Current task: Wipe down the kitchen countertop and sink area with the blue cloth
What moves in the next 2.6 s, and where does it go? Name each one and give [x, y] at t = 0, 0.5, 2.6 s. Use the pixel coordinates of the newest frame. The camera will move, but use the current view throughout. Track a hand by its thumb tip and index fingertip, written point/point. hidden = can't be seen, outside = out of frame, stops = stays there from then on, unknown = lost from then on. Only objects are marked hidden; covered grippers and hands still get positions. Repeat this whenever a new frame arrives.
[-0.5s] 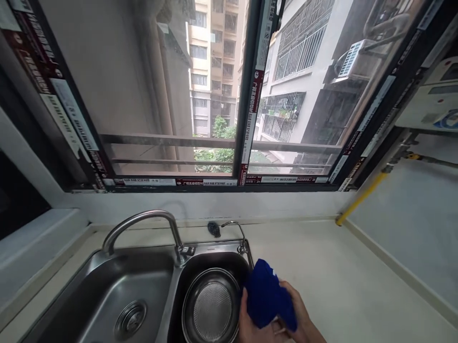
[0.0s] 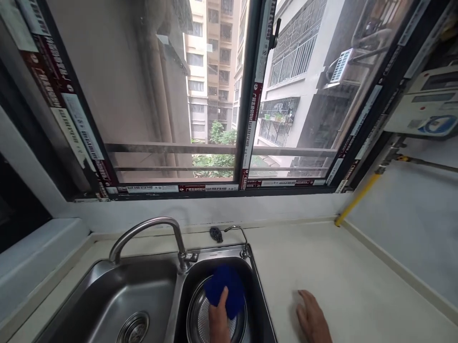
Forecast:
blue cloth: [235, 248] [210, 216] hidden
right hand: [298, 308]/[295, 297] [322, 327]/[317, 305] [324, 332]/[321, 307]

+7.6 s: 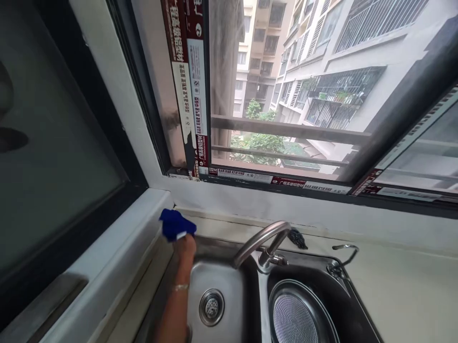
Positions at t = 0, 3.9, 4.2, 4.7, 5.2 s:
blue cloth: [176, 225] hidden hidden [201, 239] [188, 260]

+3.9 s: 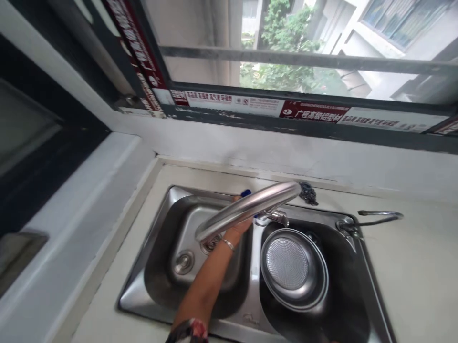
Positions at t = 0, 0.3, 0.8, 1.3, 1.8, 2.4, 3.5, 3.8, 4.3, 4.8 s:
blue cloth: hidden hidden [188, 191] [174, 211] [148, 286] [219, 302] [263, 231] [246, 214] [246, 205] [270, 251]

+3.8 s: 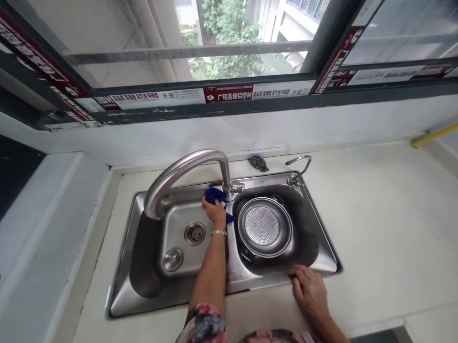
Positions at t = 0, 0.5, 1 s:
blue cloth: [216, 199] [214, 192] [240, 222]
left hand: [214, 200]/[205, 196] [213, 196]/[207, 187] [236, 232]/[241, 218]

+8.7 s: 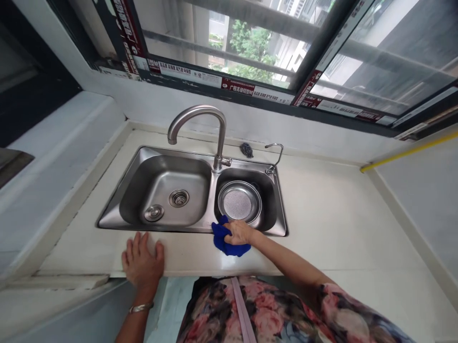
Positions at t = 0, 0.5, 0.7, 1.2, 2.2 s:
blue cloth: [229, 238] [237, 241] [223, 238] [247, 242] [173, 237]
left hand: [159, 243]/[146, 234] [159, 244]/[147, 235] [159, 245]/[147, 236] [159, 245]/[147, 236] [149, 252]/[138, 239]
right hand: [227, 239]/[228, 234] [235, 239]/[238, 239] [217, 236]/[220, 237] [243, 237]/[247, 237] [162, 234]/[162, 229]

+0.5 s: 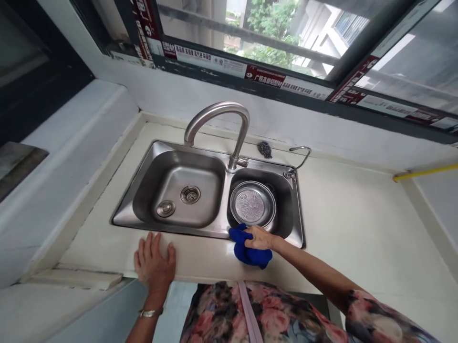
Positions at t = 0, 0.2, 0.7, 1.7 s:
blue cloth: [249, 247] [235, 242] [260, 249] [184, 236]
left hand: [170, 244]/[158, 233] [170, 244]/[158, 234] [170, 245]/[158, 234] [160, 251]/[149, 237]
right hand: [247, 245]/[251, 245] [228, 240]/[232, 241] [256, 243]/[260, 244] [174, 233]/[173, 227]

